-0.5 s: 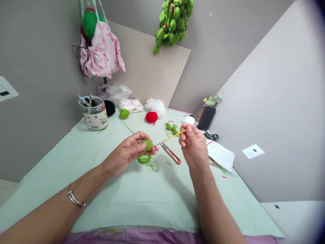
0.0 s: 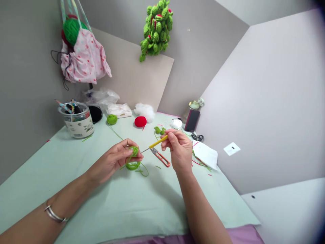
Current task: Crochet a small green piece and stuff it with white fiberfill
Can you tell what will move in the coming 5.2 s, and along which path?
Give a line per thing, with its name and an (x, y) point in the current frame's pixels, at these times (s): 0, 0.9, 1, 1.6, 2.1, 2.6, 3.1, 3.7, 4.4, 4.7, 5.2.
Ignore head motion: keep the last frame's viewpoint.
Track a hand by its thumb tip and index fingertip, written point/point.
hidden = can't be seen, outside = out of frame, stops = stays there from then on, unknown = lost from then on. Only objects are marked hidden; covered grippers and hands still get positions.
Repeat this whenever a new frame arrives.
small green crochet piece: (134, 151) (131, 148) (131, 148) (134, 152) (134, 153) (139, 156) (149, 147) (146, 152) (146, 150) (146, 149) (142, 152)
yellow-handled crochet hook: (159, 142) (169, 138) (169, 138) (164, 140) (154, 154) (159, 152) (168, 144) (167, 152) (167, 155) (167, 155) (163, 158)
loose coil of green yarn: (133, 165) (133, 165) (133, 165) (133, 165) (133, 165) (133, 165) (129, 173) (129, 161) (135, 158) (132, 159) (128, 161)
left hand: (136, 148)/(137, 150) (132, 144)/(135, 147) (131, 145)/(134, 148) (136, 149)/(136, 150) (137, 150)/(141, 149) (140, 147)/(143, 150) (138, 152)/(134, 169) (78, 111)/(103, 108) (147, 152)/(146, 135) (147, 152)/(148, 133) (143, 152)/(146, 129)
right hand: (169, 131)/(165, 134) (158, 139)/(152, 142) (158, 138)/(152, 143) (153, 142)/(148, 144) (138, 155)/(133, 154) (143, 151)/(138, 149) (154, 143)/(152, 141) (150, 148)/(148, 146) (153, 145)/(150, 144) (153, 144)/(151, 143) (151, 150)/(147, 144)

